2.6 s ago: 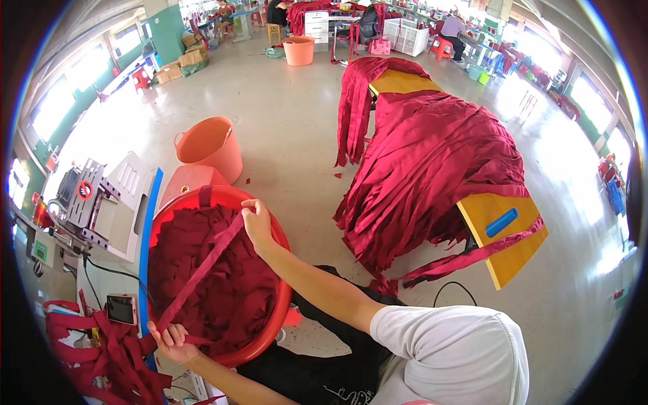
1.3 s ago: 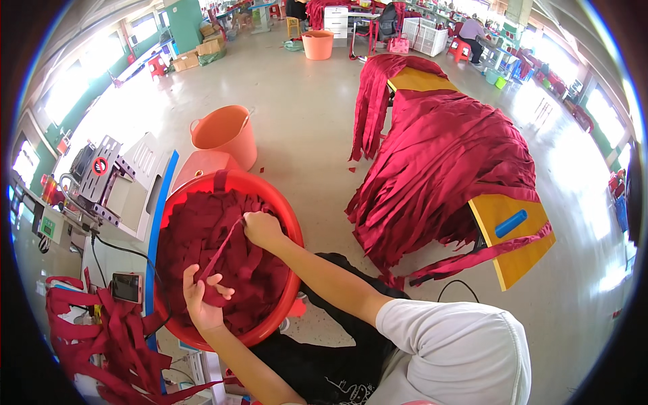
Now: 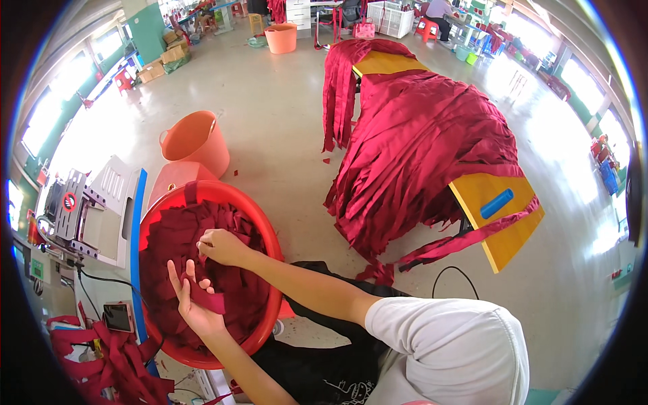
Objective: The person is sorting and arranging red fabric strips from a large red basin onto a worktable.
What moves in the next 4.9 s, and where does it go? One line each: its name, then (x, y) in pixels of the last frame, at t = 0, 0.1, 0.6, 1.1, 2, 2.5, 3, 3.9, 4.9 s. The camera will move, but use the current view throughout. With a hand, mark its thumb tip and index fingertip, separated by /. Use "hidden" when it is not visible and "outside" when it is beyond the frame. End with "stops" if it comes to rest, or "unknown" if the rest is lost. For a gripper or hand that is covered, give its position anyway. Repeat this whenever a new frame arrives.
long red fabric strip: (206, 297) (205, 299) (194, 257) (200, 251) (196, 319) (192, 301) (216, 299) (236, 292) (173, 270)
left hand: (184, 282)/(169, 261) (182, 284)/(168, 263) (186, 283)/(179, 266) (175, 320)/(167, 305) (163, 338)/(136, 305) (175, 299)/(154, 283) (178, 294)/(172, 284) (196, 277)/(196, 274) (172, 270)/(188, 270)
right hand: (200, 250)/(200, 251) (202, 261)/(191, 253) (202, 240)/(197, 238) (234, 196)/(228, 193) (223, 245)/(216, 239) (202, 299)/(203, 303) (241, 302)/(227, 299) (278, 301)/(261, 296) (180, 269)/(182, 279)

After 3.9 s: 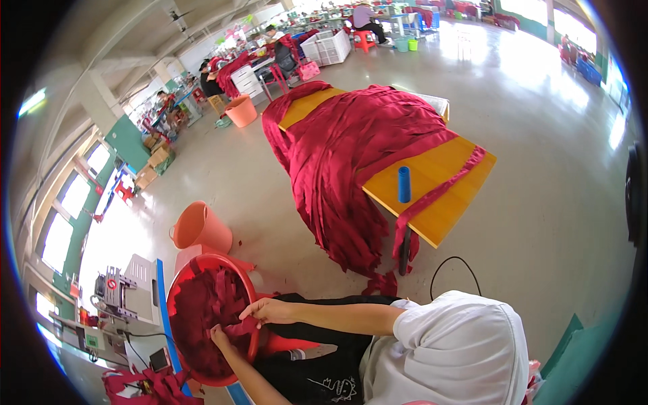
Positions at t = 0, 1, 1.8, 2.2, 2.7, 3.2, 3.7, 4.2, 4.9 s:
long red fabric strip: (239, 328) (187, 318) (207, 340) (216, 347) (234, 298) (272, 314) (283, 322) (261, 330) (237, 339)
left hand: (217, 328)/(217, 326) (186, 318)/(199, 318) (180, 341)/(183, 338) (180, 352)/(182, 352) (176, 360)/(180, 361) (179, 379)/(183, 380) (183, 382)/(188, 384) (174, 358)/(179, 352) (182, 357)/(184, 351)
right hand: (253, 322)/(239, 320) (191, 315)/(195, 323) (220, 342)/(225, 338) (231, 349)/(230, 347) (279, 222)/(279, 221) (384, 226)/(381, 233) (390, 254)/(394, 253) (223, 285)/(220, 286) (198, 291)/(196, 292)

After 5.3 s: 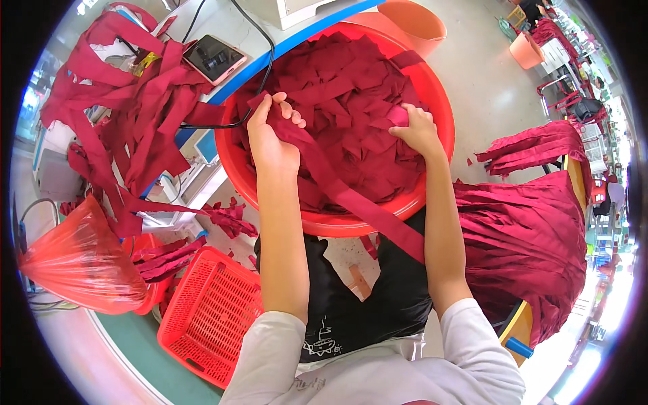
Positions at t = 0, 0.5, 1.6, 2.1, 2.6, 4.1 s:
long red fabric strip: (346, 197) (357, 215) (350, 213) (359, 217) (368, 226) (377, 213)
long red fabric strip: (397, 116) (492, 87) (428, 130) (431, 132) (367, 139) (357, 157)
left hand: (268, 96)/(283, 97) (319, 90)/(335, 107) (299, 88)/(320, 101) (306, 88)/(327, 101) (332, 89)/(355, 110) (257, 96)/(262, 107)
right hand: (397, 118)/(405, 106) (494, 116)/(480, 76) (363, 137)/(380, 117) (375, 117)/(378, 125) (361, 110)/(354, 108) (409, 190)/(403, 175)

